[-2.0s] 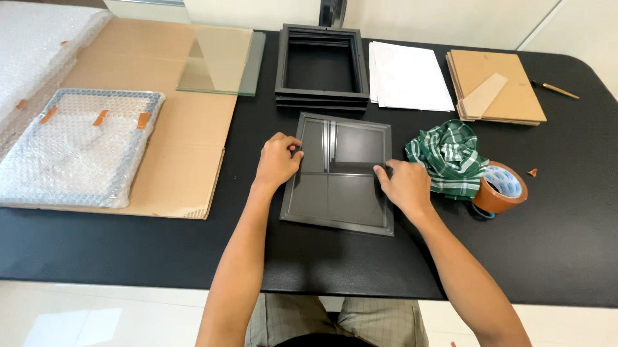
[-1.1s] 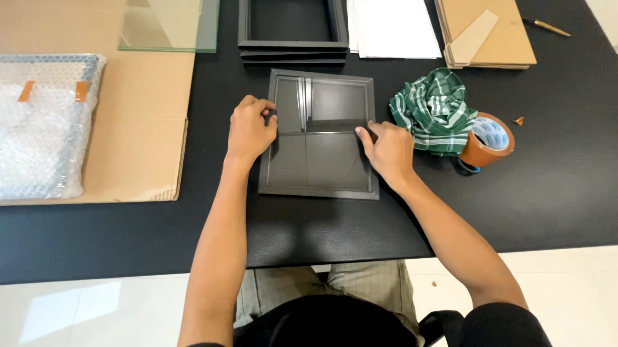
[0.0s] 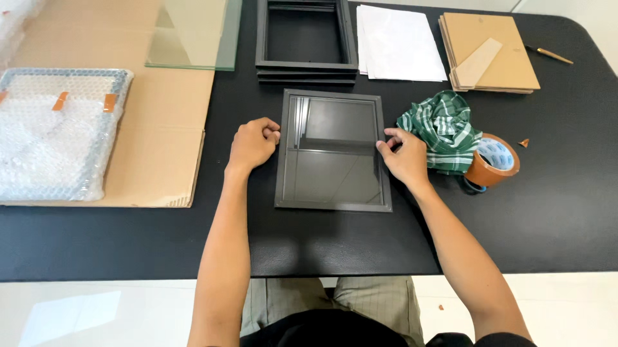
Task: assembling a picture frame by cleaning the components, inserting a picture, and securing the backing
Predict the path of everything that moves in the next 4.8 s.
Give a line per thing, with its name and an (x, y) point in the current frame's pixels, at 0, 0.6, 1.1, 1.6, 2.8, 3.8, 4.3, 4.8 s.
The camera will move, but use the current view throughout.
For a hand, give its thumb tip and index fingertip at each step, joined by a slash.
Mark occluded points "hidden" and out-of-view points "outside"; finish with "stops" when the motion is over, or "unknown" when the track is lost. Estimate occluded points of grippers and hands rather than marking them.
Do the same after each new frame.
anime picture print with white back: (401, 43) (401, 43) (401, 43) (401, 43) (395, 37) (329, 147) stops
left hand: (277, 137)/(278, 129) (294, 136)/(292, 119) (321, 143)/(305, 143) (356, 186)/(354, 176) (361, 156)/(359, 142) (294, 136)/(292, 123) (295, 140)/(297, 123) (290, 158)/(291, 125)
right hand: (380, 144)/(384, 133) (371, 145)/(374, 133) (370, 142)/(371, 138) (380, 100)/(387, 105) (432, 36)/(427, 38) (329, 176)/(329, 156) (327, 175)/(331, 142) (350, 183)/(347, 144)

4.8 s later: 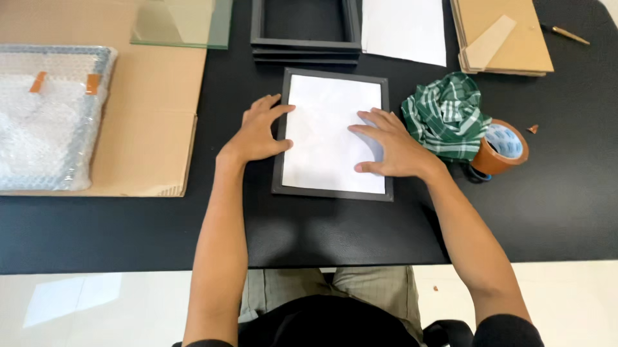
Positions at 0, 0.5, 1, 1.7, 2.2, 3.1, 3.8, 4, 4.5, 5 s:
left hand: (293, 146)/(293, 110) (324, 153)/(306, 105) (335, 149)/(315, 111) (340, 140)/(334, 110) (321, 111)/(320, 90) (289, 111)/(291, 90) (308, 129)/(294, 96) (338, 138)/(330, 105) (438, 118)/(453, 101) (486, 85)/(478, 64)
right hand: (355, 173)/(352, 131) (355, 179)/(355, 130) (351, 174)/(352, 125) (337, 107)/(323, 93) (339, 116)/(337, 94) (356, 113)/(361, 94) (349, 129)/(359, 95) (363, 109)/(367, 96) (458, 75)/(459, 70) (548, 76)/(557, 71)

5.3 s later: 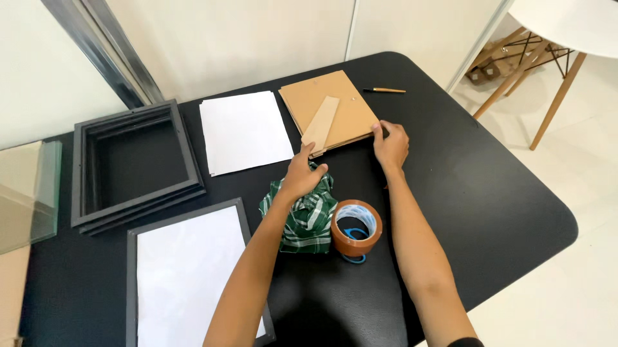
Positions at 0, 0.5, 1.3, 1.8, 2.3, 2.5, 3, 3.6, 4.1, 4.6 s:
brown backing board with stand: (329, 112) (321, 98) (133, 216) (163, 229) (184, 242) (224, 239) (228, 243) (203, 232) (169, 227) (179, 267)
green plaid cloth: (304, 214) (304, 214) (300, 214) (144, 293) (141, 255) (92, 292) (239, 192) (232, 244) outside (70, 335)
left hand: (327, 164)/(313, 144) (295, 155)/(294, 144) (94, 271)/(79, 253) (101, 286)/(115, 261) (136, 302)/(154, 284) (175, 286)/(189, 274) (168, 289)/(186, 282) (135, 306)/(91, 280) (189, 333)/(153, 296) (141, 317)/(182, 316)
right hand: (375, 125)/(382, 122) (372, 114)/(376, 112) (290, 218)/(285, 196) (161, 332)/(134, 301) (152, 254)/(135, 240) (105, 319)/(90, 302) (257, 152)/(258, 130) (221, 209)/(232, 192) (153, 309)/(168, 243) (131, 313)/(110, 271)

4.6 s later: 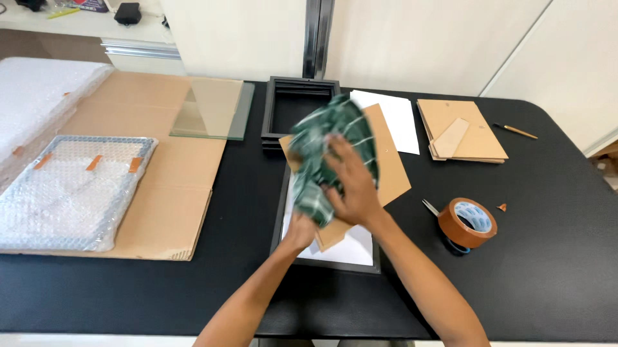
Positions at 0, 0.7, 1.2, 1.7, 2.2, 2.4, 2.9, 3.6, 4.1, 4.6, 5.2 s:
brown backing board with stand: (346, 173) (301, 152) (294, 145) (327, 132) (363, 178) (350, 190) (332, 202) (329, 207) stops
green plaid cloth: (332, 156) (325, 169) (346, 153) (423, 172) stops
left hand: (327, 186)/(345, 201) (250, 163)/(284, 153) (258, 163)/(291, 164) (311, 190)/(315, 166) (293, 178)/(290, 152) (279, 178)/(280, 168) (288, 188)/(289, 182) (290, 195)/(292, 184) (290, 197)/(292, 185) (298, 204)/(300, 186) (299, 195)/(312, 181)
right hand: (319, 183)/(318, 151) (329, 188)/(320, 162) (351, 168)/(344, 149) (411, 137)/(368, 137) (402, 168)/(400, 157) (387, 178)/(384, 168) (368, 188)/(365, 179) (363, 196)/(369, 190) (364, 199)/(370, 189) (383, 188)/(383, 177) (351, 209)/(354, 199)

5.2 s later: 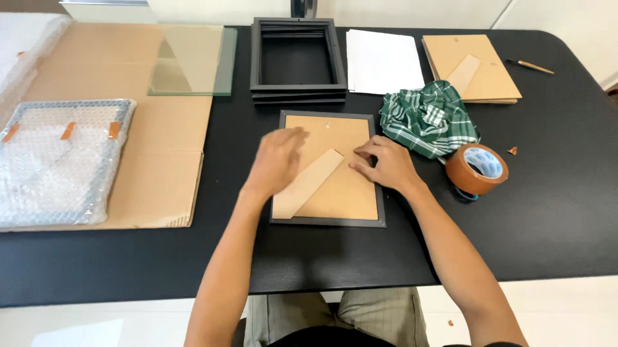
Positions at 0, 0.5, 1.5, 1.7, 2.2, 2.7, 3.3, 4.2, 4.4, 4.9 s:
black picture frame with glass: (327, 168) (327, 168) (327, 168) (327, 168) (330, 165) (334, 152) (347, 135) (334, 139) (369, 110) (357, 120)
anime picture print with white back: hidden hidden hidden hidden hidden hidden hidden hidden (385, 114) (368, 118)
brown backing board with stand: (326, 168) (326, 168) (326, 168) (326, 168) (328, 166) (332, 153) (344, 135) (333, 134) hidden hidden
left hand: (297, 153)/(310, 136) (284, 173)/(284, 152) (288, 173)/(287, 160) (288, 174)/(286, 159) (286, 153)/(276, 144) (288, 141)/(276, 126) (293, 135)/(272, 107) (275, 130)/(297, 123) (302, 132)/(303, 138) (289, 121)/(306, 138)
right hand: (353, 164)/(355, 153) (356, 165)/(357, 151) (356, 166)/(357, 152) (356, 167)/(357, 152) (365, 157)/(379, 152) (364, 146)/(382, 139) (393, 132)/(405, 111) (413, 137)/(410, 136) (423, 121)/(425, 123) (405, 115)/(403, 121)

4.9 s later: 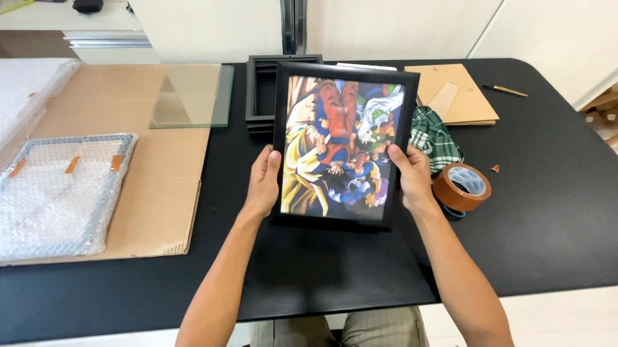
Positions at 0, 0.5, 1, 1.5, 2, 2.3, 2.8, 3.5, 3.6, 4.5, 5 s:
black picture frame with glass: (341, 147) (328, 171) (324, 177) (360, 138) (355, 140) (349, 169) (336, 155) (310, 167) (318, 155) (334, 164) (344, 169)
anime picture print with white back: (341, 148) (328, 171) (323, 177) (360, 138) (355, 140) (350, 169) (335, 155) (309, 167) (318, 156) (334, 164) (339, 198)
green plaid cloth: (433, 139) (433, 139) (433, 139) (433, 139) (433, 139) (433, 139) (433, 139) (433, 139) (433, 139) (441, 135) (370, 136)
left hand: (280, 151)/(297, 165) (276, 149)/(284, 168) (273, 154)/(283, 168) (309, 164)/(309, 149) (295, 171)/(292, 157) (288, 180)/(288, 160) (224, 158)/(272, 143) (252, 150)/(265, 148) (264, 157)/(283, 158) (295, 198)/(300, 187) (311, 203)/(313, 186)
right hand: (388, 141)/(387, 147) (364, 172)/(365, 170) (362, 166)/(358, 170) (383, 163)/(373, 154) (469, 152)/(390, 136) (474, 147)/(401, 150) (393, 153)/(365, 157) (359, 177)/(354, 183) (363, 173)/(361, 178) (397, 158)/(420, 136) (339, 165)/(345, 151)

